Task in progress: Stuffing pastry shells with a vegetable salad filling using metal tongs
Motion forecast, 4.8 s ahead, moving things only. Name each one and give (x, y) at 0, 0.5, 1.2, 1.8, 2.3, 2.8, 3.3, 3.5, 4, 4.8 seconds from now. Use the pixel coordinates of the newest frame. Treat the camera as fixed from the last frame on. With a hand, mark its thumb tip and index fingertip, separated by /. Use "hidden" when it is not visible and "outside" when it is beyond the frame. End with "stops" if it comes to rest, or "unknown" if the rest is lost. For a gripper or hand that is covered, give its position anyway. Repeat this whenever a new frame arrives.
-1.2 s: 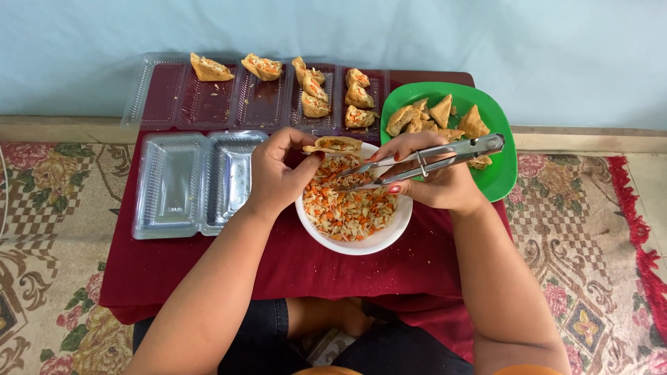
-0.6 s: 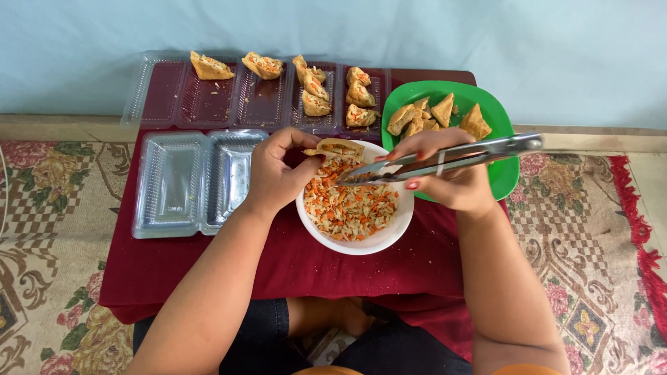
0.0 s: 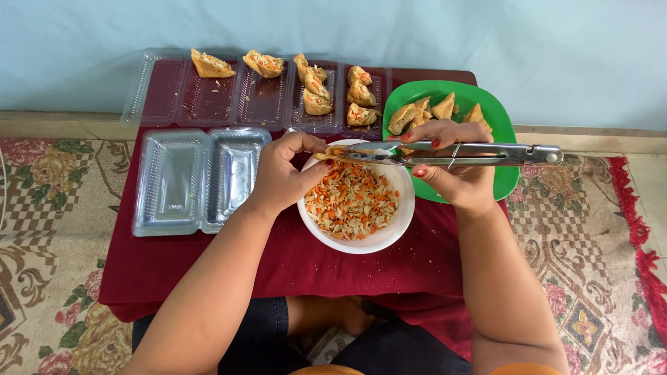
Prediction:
metal tongs: (446, 154) (484, 145) (443, 161) (468, 154) (467, 161) (441, 170) (446, 173) (472, 167) (455, 161) (447, 167)
right hand: (415, 169)/(443, 145) (448, 170)/(474, 135) (406, 185)/(420, 165) (431, 170)/(460, 146) (430, 188)/(442, 158) (408, 199)/(412, 177) (411, 200)/(417, 179) (434, 191)/(449, 167) (418, 181)/(442, 154) (406, 185)/(430, 160)

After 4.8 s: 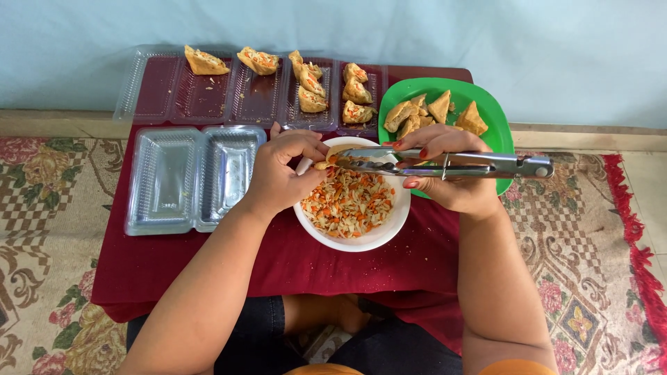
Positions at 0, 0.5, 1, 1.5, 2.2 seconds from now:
metal tongs: (443, 164) (433, 160) (441, 159) (433, 153) (462, 153)
fried triangular pastry shell: (339, 156) (342, 148) (341, 148) (336, 139) (336, 136)
left hand: (324, 169)/(321, 164) (321, 163)/(318, 162) (322, 160)/(318, 160) (318, 156)/(315, 154) (319, 154)/(313, 152)
right hand: (402, 181)/(426, 156) (397, 178)/(418, 153) (409, 178)/(429, 149) (400, 167)/(424, 139) (430, 175)/(449, 144)

